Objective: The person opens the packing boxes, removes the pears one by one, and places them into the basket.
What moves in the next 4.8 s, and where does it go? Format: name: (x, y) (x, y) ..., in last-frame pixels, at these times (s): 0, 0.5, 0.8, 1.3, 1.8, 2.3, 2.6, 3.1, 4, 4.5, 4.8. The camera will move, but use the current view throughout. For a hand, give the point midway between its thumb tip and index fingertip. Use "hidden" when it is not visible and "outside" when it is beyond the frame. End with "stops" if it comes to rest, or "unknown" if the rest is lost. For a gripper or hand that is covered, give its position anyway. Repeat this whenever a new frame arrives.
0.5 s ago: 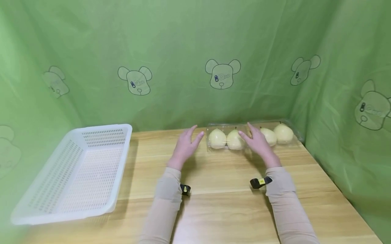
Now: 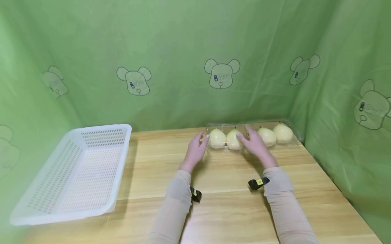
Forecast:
clear plastic clamshell box: (227, 138) (226, 137) (226, 138) (221, 140) (215, 143) (210, 145) (208, 146) (205, 148) (199, 153) stops
pale yellow pear: (218, 139) (217, 139) (216, 140) (212, 142) (206, 146) (201, 147) (199, 148) (195, 151) (189, 156) stops
left hand: (215, 132) (215, 135) (214, 135) (209, 138) (204, 140) (200, 142) (198, 144) (193, 147) (187, 152) stops

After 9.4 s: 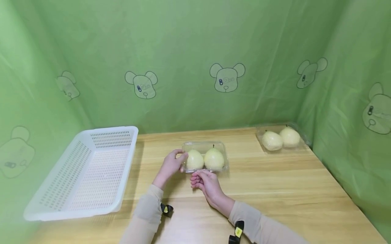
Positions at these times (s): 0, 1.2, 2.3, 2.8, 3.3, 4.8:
left hand: (196, 152) (193, 158) (200, 156) (202, 155) (198, 147) (192, 135)

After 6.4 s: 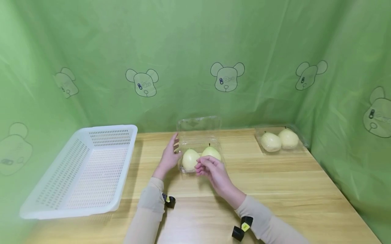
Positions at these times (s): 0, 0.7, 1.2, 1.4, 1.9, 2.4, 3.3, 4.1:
right hand: (209, 160) (228, 142) (230, 146) (230, 147) (228, 151) unknown

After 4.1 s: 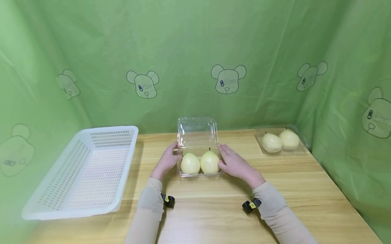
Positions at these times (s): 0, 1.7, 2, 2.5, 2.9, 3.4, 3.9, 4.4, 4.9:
left hand: (190, 148) (189, 151) (189, 151) (188, 150) (190, 150) (202, 157) (204, 161) stops

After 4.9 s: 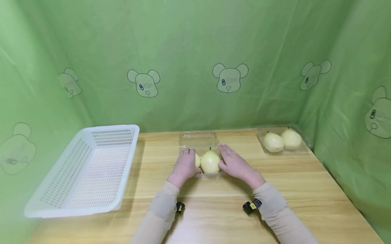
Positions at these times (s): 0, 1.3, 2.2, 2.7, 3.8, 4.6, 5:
pale yellow pear: (193, 161) (193, 156) (190, 152) (189, 150) (182, 144) (170, 137) (163, 134)
left hand: (207, 160) (207, 155) (204, 150) (202, 148) (195, 143) (185, 136) (177, 133)

